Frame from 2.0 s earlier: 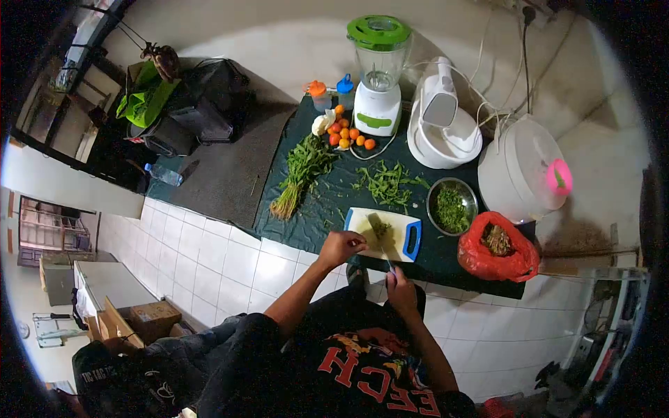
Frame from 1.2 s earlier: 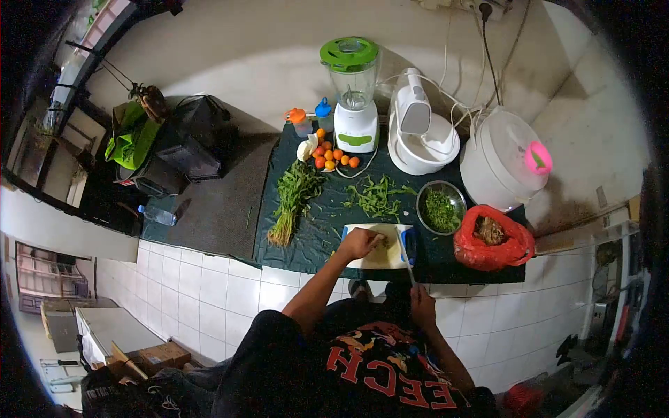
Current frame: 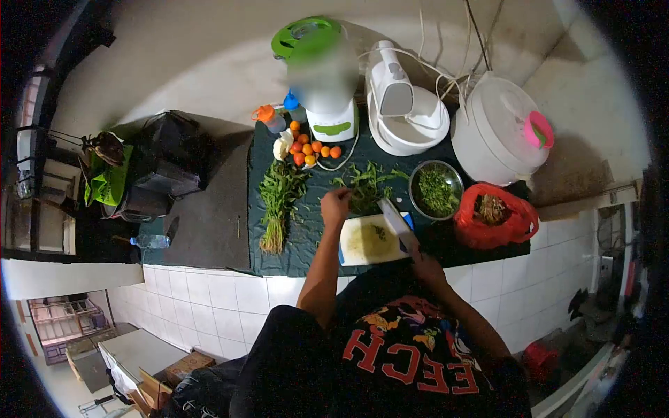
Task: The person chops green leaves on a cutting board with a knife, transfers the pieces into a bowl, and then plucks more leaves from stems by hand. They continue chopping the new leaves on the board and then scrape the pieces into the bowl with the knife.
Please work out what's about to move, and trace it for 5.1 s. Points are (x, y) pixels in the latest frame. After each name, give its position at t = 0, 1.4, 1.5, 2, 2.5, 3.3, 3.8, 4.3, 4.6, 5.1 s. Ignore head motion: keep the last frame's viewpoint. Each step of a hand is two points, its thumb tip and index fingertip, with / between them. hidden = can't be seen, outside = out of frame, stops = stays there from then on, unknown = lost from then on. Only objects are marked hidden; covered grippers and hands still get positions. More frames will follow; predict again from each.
kitchen knife with lavender handle: (399, 228) (369, 301) stops
small bundle of green leaves: (350, 189) (340, 228) (341, 227) (358, 219) (368, 228) (366, 249) (376, 242) (376, 244) (376, 245) (368, 249)
left hand: (350, 191)/(348, 188) (334, 224)/(332, 220) (336, 218)/(335, 218) (351, 213)/(353, 213) (361, 221)/(363, 219) (366, 246)/(363, 233) (373, 247)/(372, 239) (368, 247)/(369, 240) (370, 248)/(371, 239) (359, 254)/(360, 246)
right hand: (412, 263)/(413, 244) (355, 189)/(358, 187) (356, 189)/(360, 188) (360, 219)/(365, 218) (372, 231)/(374, 229) (372, 253)/(371, 245) (382, 242)/(383, 236) (385, 238)/(386, 234) (384, 238)/(386, 233) (374, 242)/(375, 238)

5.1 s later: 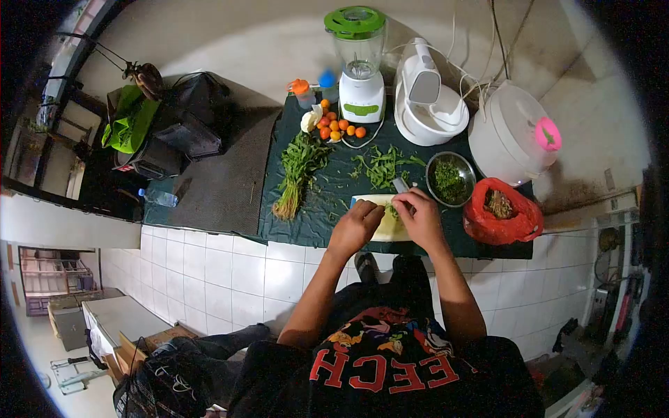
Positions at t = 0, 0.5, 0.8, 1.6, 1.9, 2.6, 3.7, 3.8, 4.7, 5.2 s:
kitchen knife with lavender handle: (406, 192) (406, 192) (406, 192) (406, 192) (406, 192) (406, 192) (401, 214) (400, 214) (404, 225) (401, 229)
small bundle of green leaves: (389, 208) (381, 203) (382, 202) (383, 210) (383, 230) (392, 233) (363, 218) (369, 215) (379, 209) (379, 211)
left hand: (379, 214)/(380, 206) (372, 194)/(384, 199) (374, 192)/(384, 194) (383, 211)/(382, 202) (384, 229)/(385, 225) (388, 234)/(389, 227) (360, 218)/(362, 214) (367, 216)/(367, 212) (381, 214)/(380, 211) (381, 218)/(380, 214)
right hand: (396, 200)/(397, 198) (390, 205)/(391, 203) (390, 206)/(393, 203) (388, 215)/(388, 206) (391, 233)/(390, 228) (394, 239)/(395, 232) (395, 244)/(399, 230) (396, 242)/(400, 232) (402, 253)/(404, 242) (398, 258)/(401, 248)

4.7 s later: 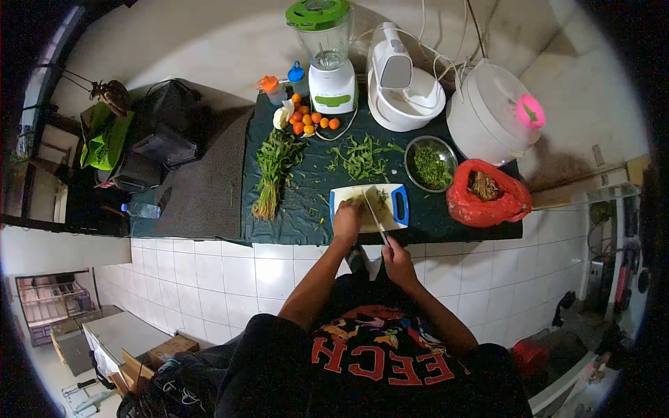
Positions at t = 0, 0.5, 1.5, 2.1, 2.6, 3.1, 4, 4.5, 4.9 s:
kitchen knife with lavender handle: (377, 222) (375, 226) (369, 222) (363, 211) (362, 213) (361, 210) (355, 208) (359, 212) (357, 205)
left hand: (361, 206)/(360, 202) (362, 210)/(360, 206) (361, 209)/(360, 207) (359, 209)/(359, 205) (358, 216)/(359, 207) (358, 210)/(358, 206) (358, 209)/(356, 201) (355, 220)/(358, 212) (353, 219)/(356, 210)
right hand: (385, 243)/(388, 233) (382, 250)/(385, 239) (372, 233)/(373, 222) (371, 233)/(375, 211) (371, 234)/(374, 215) (370, 235)/(374, 213) (369, 240)/(372, 214) (372, 235)/(375, 211) (367, 231)/(370, 211)

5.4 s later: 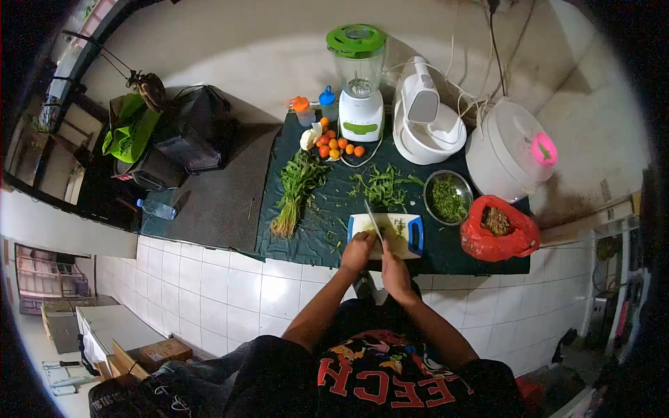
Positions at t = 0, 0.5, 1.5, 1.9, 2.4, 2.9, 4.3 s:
kitchen knife with lavender handle: (376, 229) (380, 229) (380, 239) (380, 233) (379, 233) (374, 230) (398, 254)
left hand: (370, 243)/(372, 235) (370, 247)/(374, 240) (373, 240)/(371, 236) (372, 239)/(370, 237) (373, 237)/(370, 234) (371, 238)/(368, 236) (384, 245)/(400, 230)
right hand: (382, 254)/(387, 236) (385, 253)/(388, 237) (384, 263)/(388, 245) (384, 259)/(388, 242) (383, 257)/(386, 237) (382, 254)/(384, 233) (401, 264)/(401, 252)

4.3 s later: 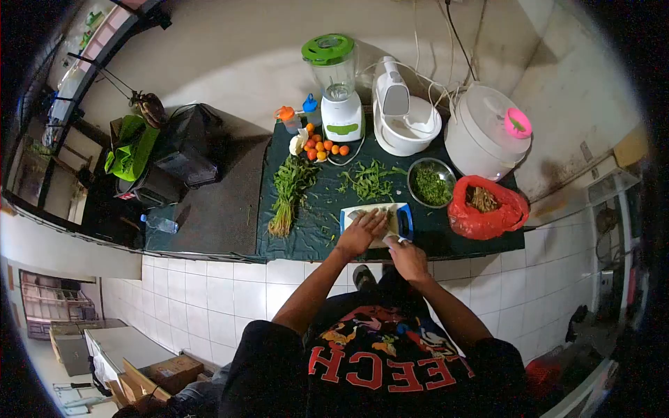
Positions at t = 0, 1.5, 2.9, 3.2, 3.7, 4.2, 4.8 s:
kitchen knife with lavender handle: (385, 234) (412, 204) (417, 226) stops
small bundle of green leaves: hidden (358, 188) (368, 193) (372, 195) (378, 201) (378, 199) (377, 208)
left hand: (373, 231)/(386, 215) (363, 194)/(359, 193) (366, 193)/(368, 192) (364, 193)/(367, 192) (368, 196)/(374, 194) (368, 201)/(372, 200) (371, 211)/(370, 211)
right hand: (391, 247)/(390, 235) (416, 235)/(421, 223) (372, 188)/(372, 186) (373, 187)/(372, 185) (378, 186)/(374, 185) (382, 188)/(375, 184) (379, 200)/(375, 197)

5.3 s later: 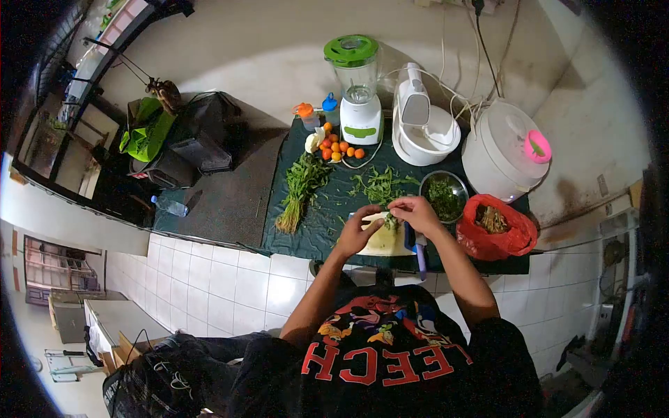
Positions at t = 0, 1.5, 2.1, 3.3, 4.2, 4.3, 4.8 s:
kitchen knife with lavender handle: (420, 242) (420, 242) (419, 226) (394, 245) (391, 244) (390, 245) (385, 240)
small bundle of green leaves: (388, 214) (386, 229) (381, 232) (373, 222) stops
left hand: (381, 218)/(377, 206) (392, 233)/(387, 223) (379, 231)/(379, 231) (375, 226)/(374, 222) stops
right hand: (392, 209)/(389, 206) (392, 229)/(396, 225) (412, 242)/(419, 236) (404, 271)/(405, 258) (394, 270)/(397, 254) (393, 271)/(396, 254) (392, 263)/(395, 249)

